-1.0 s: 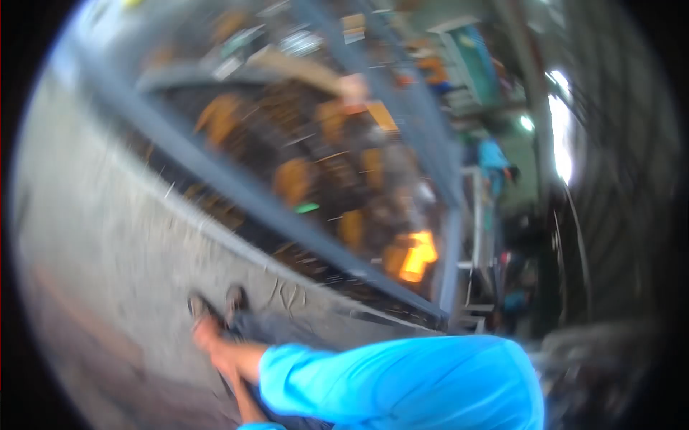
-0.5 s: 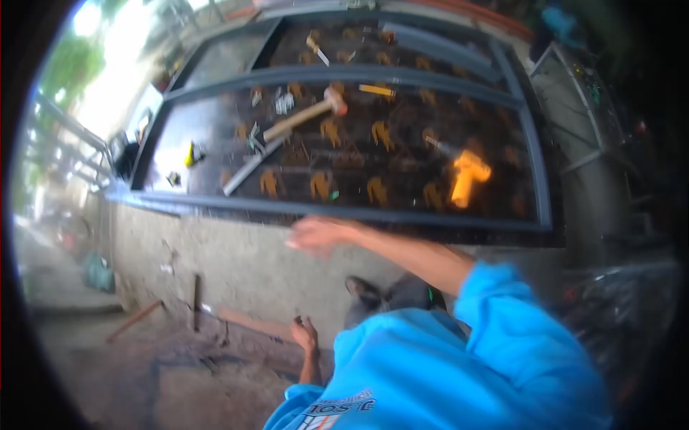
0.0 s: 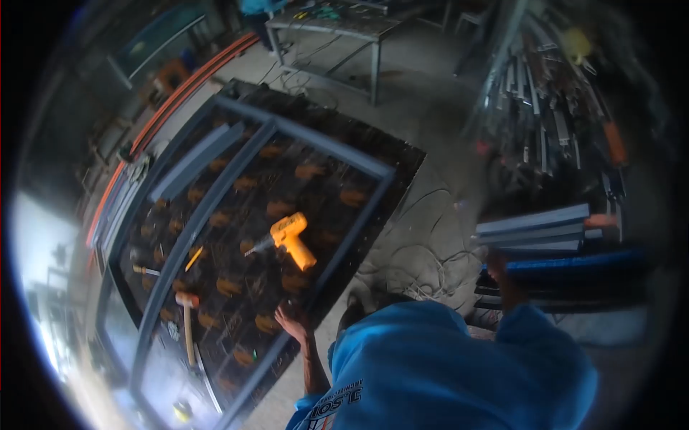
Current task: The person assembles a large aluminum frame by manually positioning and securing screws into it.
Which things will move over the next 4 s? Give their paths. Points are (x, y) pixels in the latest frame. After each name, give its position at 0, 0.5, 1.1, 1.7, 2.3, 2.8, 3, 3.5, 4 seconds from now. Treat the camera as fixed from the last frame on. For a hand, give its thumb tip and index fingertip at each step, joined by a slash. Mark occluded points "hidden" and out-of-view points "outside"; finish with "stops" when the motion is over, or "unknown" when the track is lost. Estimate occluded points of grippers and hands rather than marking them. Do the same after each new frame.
left hand: (296, 304)/(287, 300) (358, 197)/(353, 193) (382, 123)/(379, 128) (384, 137)/(380, 138) outside outside outside (197, 1)/(194, 0) (172, 9)/(167, 9)
right hand: (482, 266)/(483, 263) (433, 287)/(434, 286) (458, 157)/(458, 160) (452, 149)/(454, 152) (384, 69)/(385, 71) (324, 52)/(326, 55) (305, 47)/(305, 49) (292, 53)/(294, 54) (239, 51)/(240, 52)

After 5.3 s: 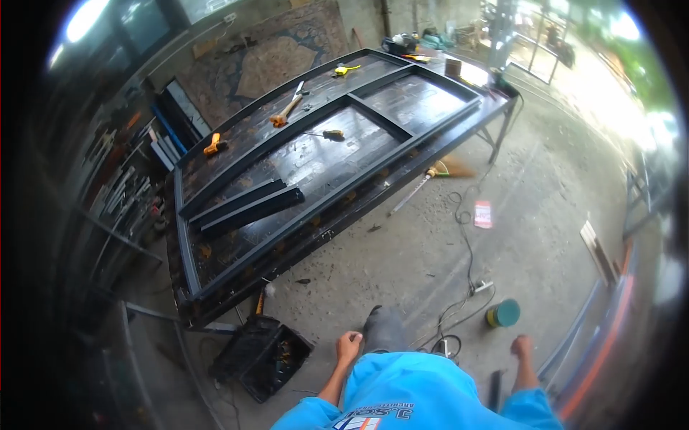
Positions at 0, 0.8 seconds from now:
left hand: (362, 335)/(359, 335) (336, 119)/(335, 123)
right hand: (511, 342)/(509, 345) (355, 144)/(351, 135)

